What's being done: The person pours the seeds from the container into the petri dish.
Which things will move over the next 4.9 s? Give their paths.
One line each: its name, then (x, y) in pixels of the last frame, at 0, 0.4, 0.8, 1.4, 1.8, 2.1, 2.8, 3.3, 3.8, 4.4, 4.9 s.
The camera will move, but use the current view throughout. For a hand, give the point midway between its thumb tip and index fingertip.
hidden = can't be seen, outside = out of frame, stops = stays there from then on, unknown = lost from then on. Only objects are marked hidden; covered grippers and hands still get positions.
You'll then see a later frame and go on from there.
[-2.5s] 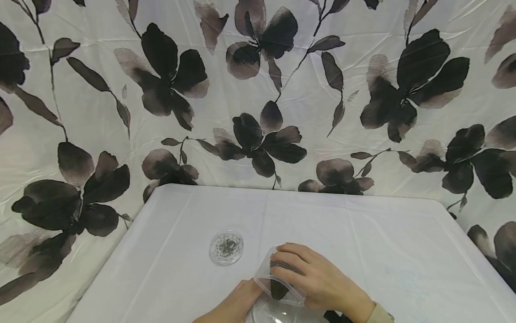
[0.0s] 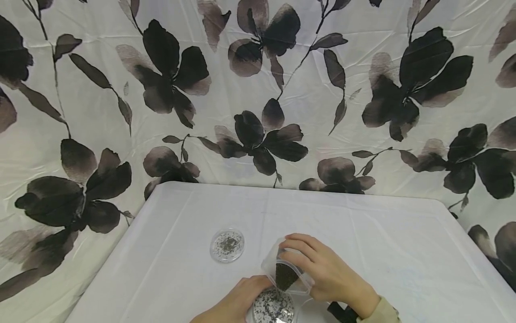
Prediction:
clear plastic seed container: (288, 267) (292, 264) (301, 252) (325, 233) (345, 226) (356, 225) (360, 228) stops
right hand: (289, 260) (283, 258) (292, 248) (316, 231) (336, 222) (347, 222) (353, 224) (356, 220) (369, 215) (339, 262) unknown

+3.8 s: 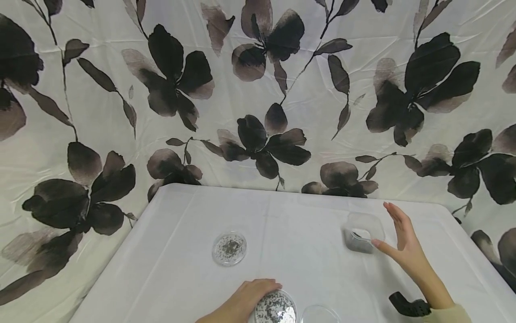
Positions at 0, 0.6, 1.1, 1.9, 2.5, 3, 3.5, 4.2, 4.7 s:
clear petri dish base: (276, 310) (275, 312) (276, 312) (271, 303) (273, 302) (274, 301) (273, 300) (264, 305) (266, 305)
clear petri dish lid: (321, 319) (321, 319) (321, 319) (312, 307) (309, 302) (300, 293) (279, 293) (264, 302) hidden
right hand: (372, 221) (342, 268) unknown

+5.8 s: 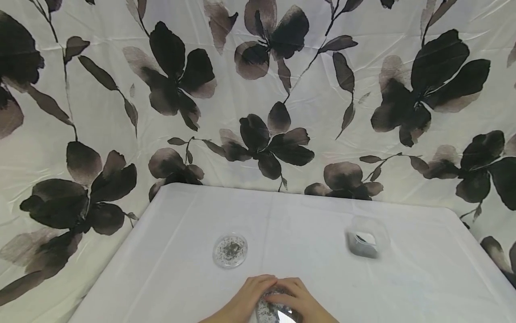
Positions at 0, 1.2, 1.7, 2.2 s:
clear petri dish base: (278, 308) (294, 262) (293, 257) (294, 257)
clear petri dish lid: (279, 306) (295, 260) (293, 255) (294, 255)
right hand: (264, 311) (281, 263) (280, 257) (279, 257)

